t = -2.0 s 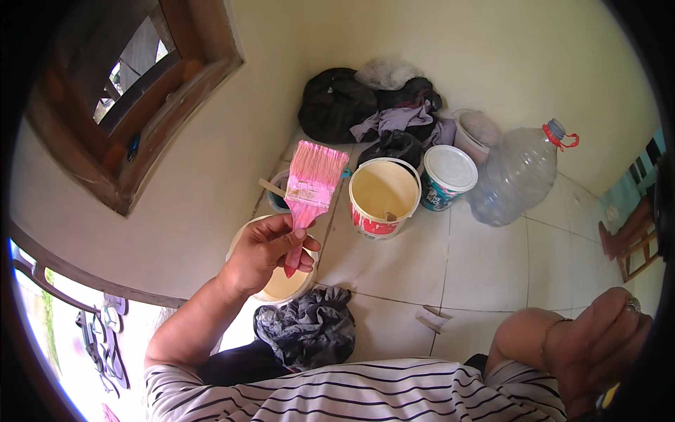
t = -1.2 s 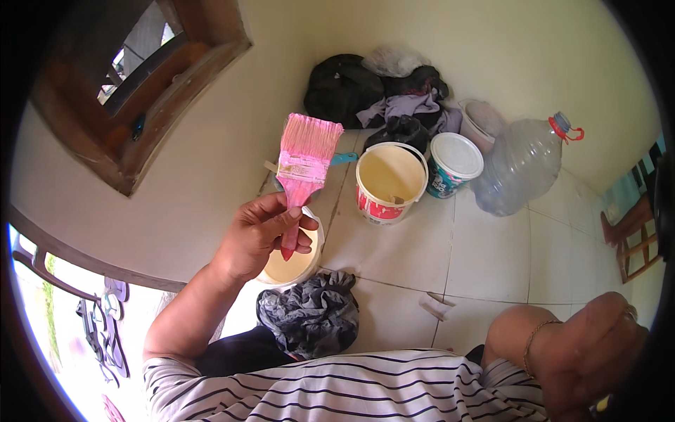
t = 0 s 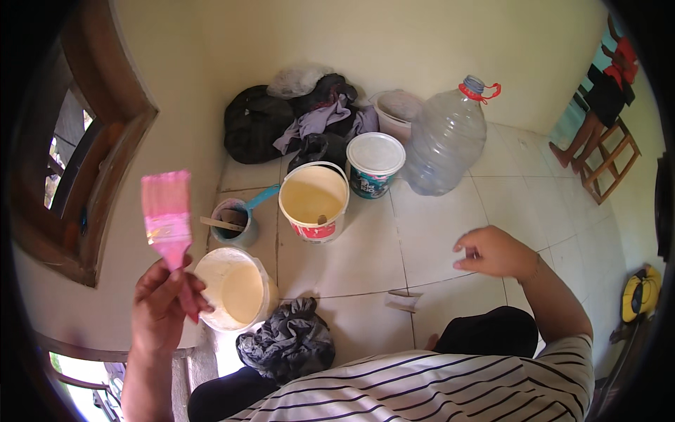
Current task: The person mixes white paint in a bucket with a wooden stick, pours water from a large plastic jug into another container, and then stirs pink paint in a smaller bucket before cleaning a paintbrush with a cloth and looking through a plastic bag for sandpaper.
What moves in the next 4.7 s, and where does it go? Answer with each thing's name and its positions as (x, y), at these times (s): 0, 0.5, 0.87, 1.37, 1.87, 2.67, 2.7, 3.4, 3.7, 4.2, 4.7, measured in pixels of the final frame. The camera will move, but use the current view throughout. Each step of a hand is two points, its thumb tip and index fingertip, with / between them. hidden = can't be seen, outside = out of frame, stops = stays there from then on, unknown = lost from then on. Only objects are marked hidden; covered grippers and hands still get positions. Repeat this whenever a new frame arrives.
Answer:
wide pink paint-covered brush: (170, 234) (159, 302) (164, 292) (174, 294) (144, 306) (148, 298) (147, 297) (144, 284) (145, 284) (153, 279) (153, 274)
piece of sandpaper: (403, 301) (403, 301) (403, 301) (403, 301) (392, 294) (356, 300) (359, 297) hidden hidden hidden hidden
blue plastic dipper: (234, 222) (234, 222) (234, 222) (234, 222) (234, 222) (234, 222) (234, 222) (233, 223) (235, 222) (229, 198) (220, 195)
left hand: (173, 272)/(186, 256) (175, 343)/(185, 323) (182, 334)/(191, 312) (184, 336)/(193, 317) (164, 344)/(168, 321) (158, 334)/(168, 315) (157, 334)/(167, 315) (153, 317)/(164, 302) (152, 311)/(161, 298) (157, 306)/(167, 294) (161, 302)/(171, 291)
right hand: (458, 266)/(460, 251) (425, 263)/(428, 261) (425, 253)/(425, 249) (384, 234)/(393, 233) (404, 312)/(404, 293) (366, 306)/(364, 298) (369, 302)/(367, 294) (251, 223)/(258, 235) (246, 222)/(247, 225) (230, 206)/(236, 207) (256, 269)/(255, 258)

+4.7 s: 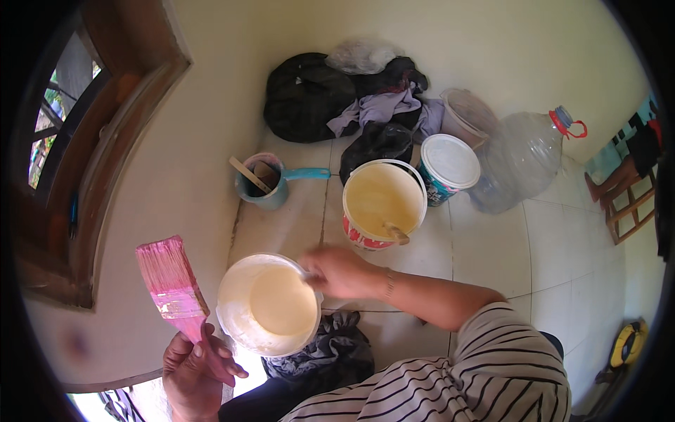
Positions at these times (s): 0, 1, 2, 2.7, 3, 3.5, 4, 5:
wide pink paint-covered brush: (179, 303) (203, 310) (203, 309) (227, 300) (213, 317) (203, 328) (202, 324) (213, 324)
white paint bucket with red label: (383, 205) (334, 193) (339, 202) stops
small teal paint bucket: (445, 174) (445, 174) (445, 177) (431, 175) stops
round white bucket lid: (450, 160) (450, 160) (449, 162) (425, 160) (425, 160) (428, 157) (431, 128) (339, 176)
left hand: (194, 345)/(206, 325) (217, 359)/(227, 330) (215, 356)/(226, 332) (238, 351)/(247, 327) (227, 367)/(238, 343) (222, 377)/(232, 353) (223, 374)/(230, 346) (229, 372)/(241, 349)
right hand: (308, 282)/(306, 266) (376, 210)/(356, 221) (473, 181)/(459, 181) (453, 196)/(436, 203) (459, 172)/(456, 186) (453, 171)/(453, 176) (462, 142)/(462, 143) (373, 185)/(375, 188)

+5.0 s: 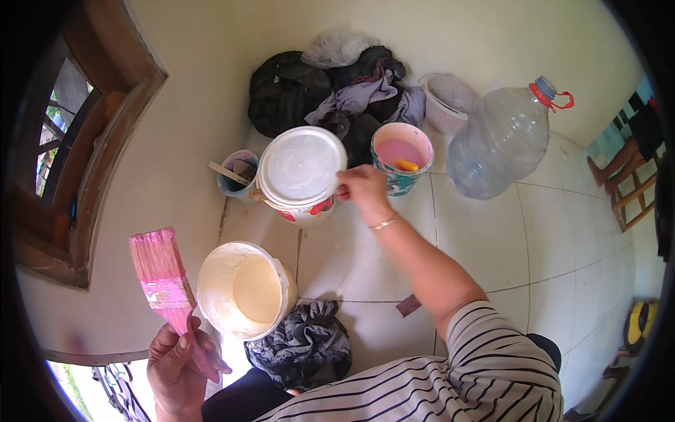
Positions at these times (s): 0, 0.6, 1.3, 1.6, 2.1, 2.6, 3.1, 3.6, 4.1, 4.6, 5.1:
wide pink paint-covered brush: (169, 294) (160, 301) (166, 306) (165, 305) (171, 302) (167, 304) (167, 309) (161, 312) (157, 319) (149, 321) (154, 319)
small teal paint bucket: (401, 158) (401, 158) (401, 158) (401, 158) (401, 158) (401, 159) (380, 214) (363, 257) stops
yellow-handled paintbrush: (406, 165) (408, 159) (410, 150) (426, 145) (429, 149) (354, 276) stops
pink-handled paintbrush with pale bristles: hidden hidden hidden hidden hidden hidden (401, 217) (401, 217) (391, 241) (379, 268) (401, 229)
left hand: (179, 337)/(192, 320) (174, 345)/(184, 324) (178, 350)/(191, 331) (177, 348)/(190, 330) (181, 346)/(195, 328) (179, 351)/(189, 328) (180, 353)/(193, 335) (175, 362)/(190, 336) (174, 372)/(186, 342) stops
right hand: (340, 172)/(342, 176) (379, 156)/(387, 163) (420, 137)/(427, 136) (445, 120)/(454, 131) (441, 137)/(444, 145) (418, 157)/(419, 164) (401, 207)/(404, 210) (398, 240)/(414, 232) (367, 260)/(377, 249) (392, 263)/(400, 256) (431, 197)/(437, 208)

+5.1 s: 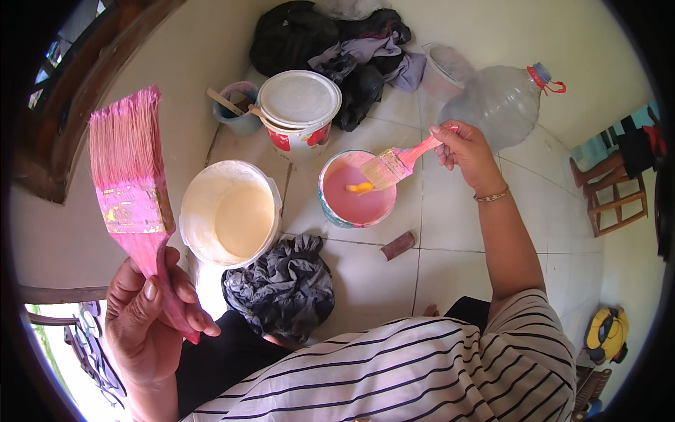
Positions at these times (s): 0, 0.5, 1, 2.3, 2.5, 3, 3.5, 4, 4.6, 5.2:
wide pink paint-covered brush: (136, 208) (136, 211) (144, 202) (168, 181) (160, 184) (161, 185) (163, 197) (162, 199) (230, 190) (333, 202)
yellow-handled paintbrush: (359, 188) (359, 188) (359, 188) (392, 194) (390, 197) (379, 203) stops
pink-handled paintbrush with pale bristles: (399, 161) (391, 155) (363, 161) (359, 165) (359, 165) (359, 165) (346, 163) (358, 183) (390, 172) (385, 192)
left hand: (146, 281)/(164, 244) (144, 281)/(169, 249) (152, 273)/(178, 241) (165, 261)/(193, 226) (161, 266)/(189, 230) (156, 261)/(189, 232) (158, 277)/(192, 245) (158, 274)/(187, 242) (216, 248)/(240, 233) (334, 208)/(333, 224)
right hand: (433, 130)/(437, 142) (428, 125)/(425, 133) (368, 159)/(375, 152) (420, 201)/(413, 196) (424, 201)/(414, 191) (407, 214)/(397, 206) (370, 200)/(349, 175) (377, 191)/(377, 168) (418, 190)/(406, 179) (418, 203)/(400, 186)

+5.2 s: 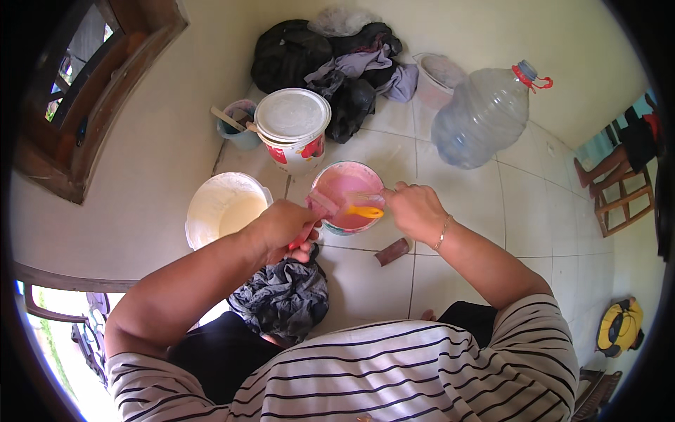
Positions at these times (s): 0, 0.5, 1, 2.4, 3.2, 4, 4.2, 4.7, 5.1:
wide pink paint-covered brush: (320, 208) (337, 214) (333, 208) (333, 208) hidden hidden hidden hidden hidden
left hand: (318, 213)/(320, 228) (347, 202)/(352, 222) (317, 188)/(314, 195) (335, 157)/(333, 160) (378, 189)/(380, 188) (367, 184)/(373, 188) (370, 181)/(379, 182) (369, 175)/(383, 183) (380, 184)/(383, 187)
right hand: (404, 208)/(387, 193) (400, 202)/(395, 198) (394, 205)/(390, 200) (401, 208)/(388, 202) (401, 238)/(393, 212) (399, 226)/(394, 206) (401, 224)/(395, 205) (403, 226)/(393, 207) (403, 229)/(394, 215)

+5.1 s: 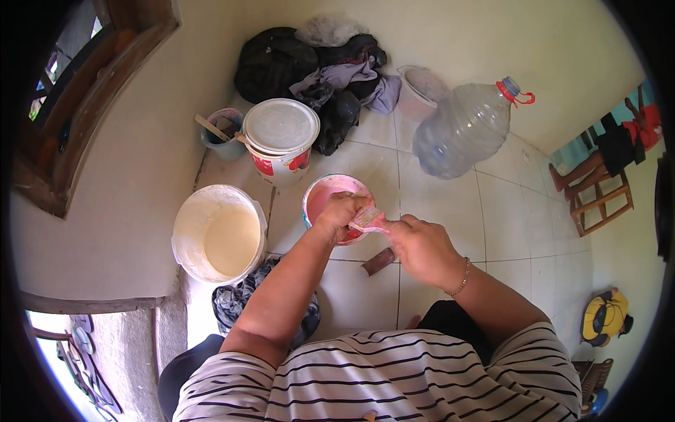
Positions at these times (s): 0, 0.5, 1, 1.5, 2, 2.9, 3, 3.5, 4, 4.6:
pink-handled paintbrush with pale bristles: (370, 220) (378, 207) (369, 216) (370, 211) (361, 204) (357, 217) (358, 219) stops
left hand: (369, 197)/(370, 199) (354, 186)/(361, 203) (374, 195)/(364, 200) (332, 181)/(350, 192) (350, 220)/(341, 208) (339, 191)/(353, 196) (337, 193)/(350, 199) (342, 197)/(349, 205) (332, 192)/(340, 199) (336, 184)/(346, 194)
right hand: (397, 240)/(388, 227) (403, 216)/(395, 221) (392, 219)/(388, 231) (400, 214)/(395, 228) (366, 204)/(374, 201) (378, 230)/(377, 223) (379, 234)/(378, 226) (388, 247)/(385, 235) stops

